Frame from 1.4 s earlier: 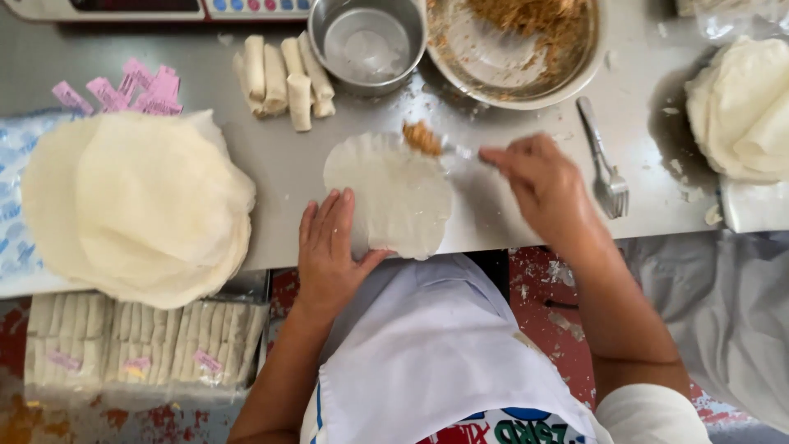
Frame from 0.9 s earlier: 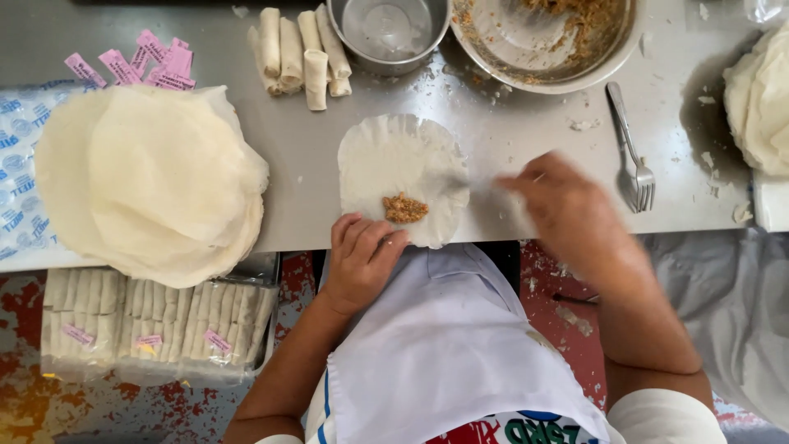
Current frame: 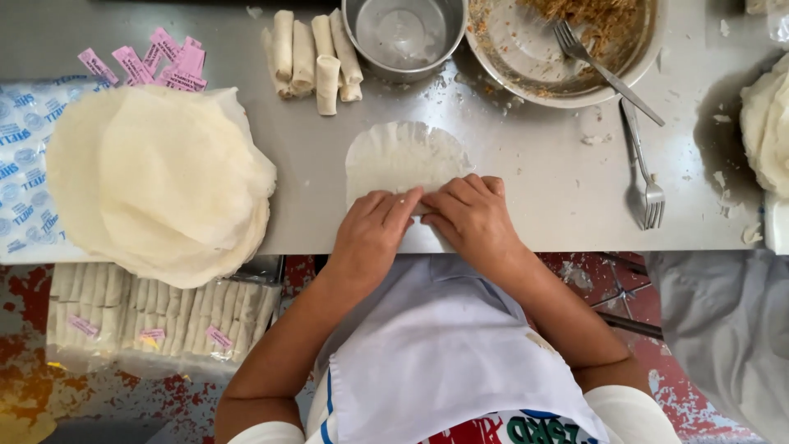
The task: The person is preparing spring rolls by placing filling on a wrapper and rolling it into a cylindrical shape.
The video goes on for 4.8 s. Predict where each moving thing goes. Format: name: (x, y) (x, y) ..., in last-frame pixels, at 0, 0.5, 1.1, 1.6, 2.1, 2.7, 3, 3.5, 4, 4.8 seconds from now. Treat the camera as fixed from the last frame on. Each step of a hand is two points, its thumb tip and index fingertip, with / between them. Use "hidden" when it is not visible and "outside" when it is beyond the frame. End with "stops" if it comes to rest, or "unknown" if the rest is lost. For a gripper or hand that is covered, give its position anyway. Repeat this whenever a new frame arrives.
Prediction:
thin round spring roll wrapper: (408, 175) (406, 166) (392, 165) (404, 160) (409, 161) (418, 186) (416, 187) (417, 183) (420, 175) (422, 164)
left hand: (409, 211)/(419, 188) (417, 192)/(419, 181) (361, 205)/(351, 193) (410, 200)/(414, 184) (418, 190)/(420, 183) (426, 223)/(434, 208) (430, 226)/(434, 208) (408, 213)/(407, 208) (411, 185)/(413, 184) (402, 176)/(410, 159)
right hand: (425, 216)/(424, 201) (443, 202)/(434, 186) (429, 194)/(421, 188) (434, 186)/(413, 157) (396, 47)/(434, 71) (425, 175)/(400, 126) (411, 177)/(381, 130) (429, 219)/(433, 204) (429, 201)/(434, 188) (432, 175)/(429, 156)

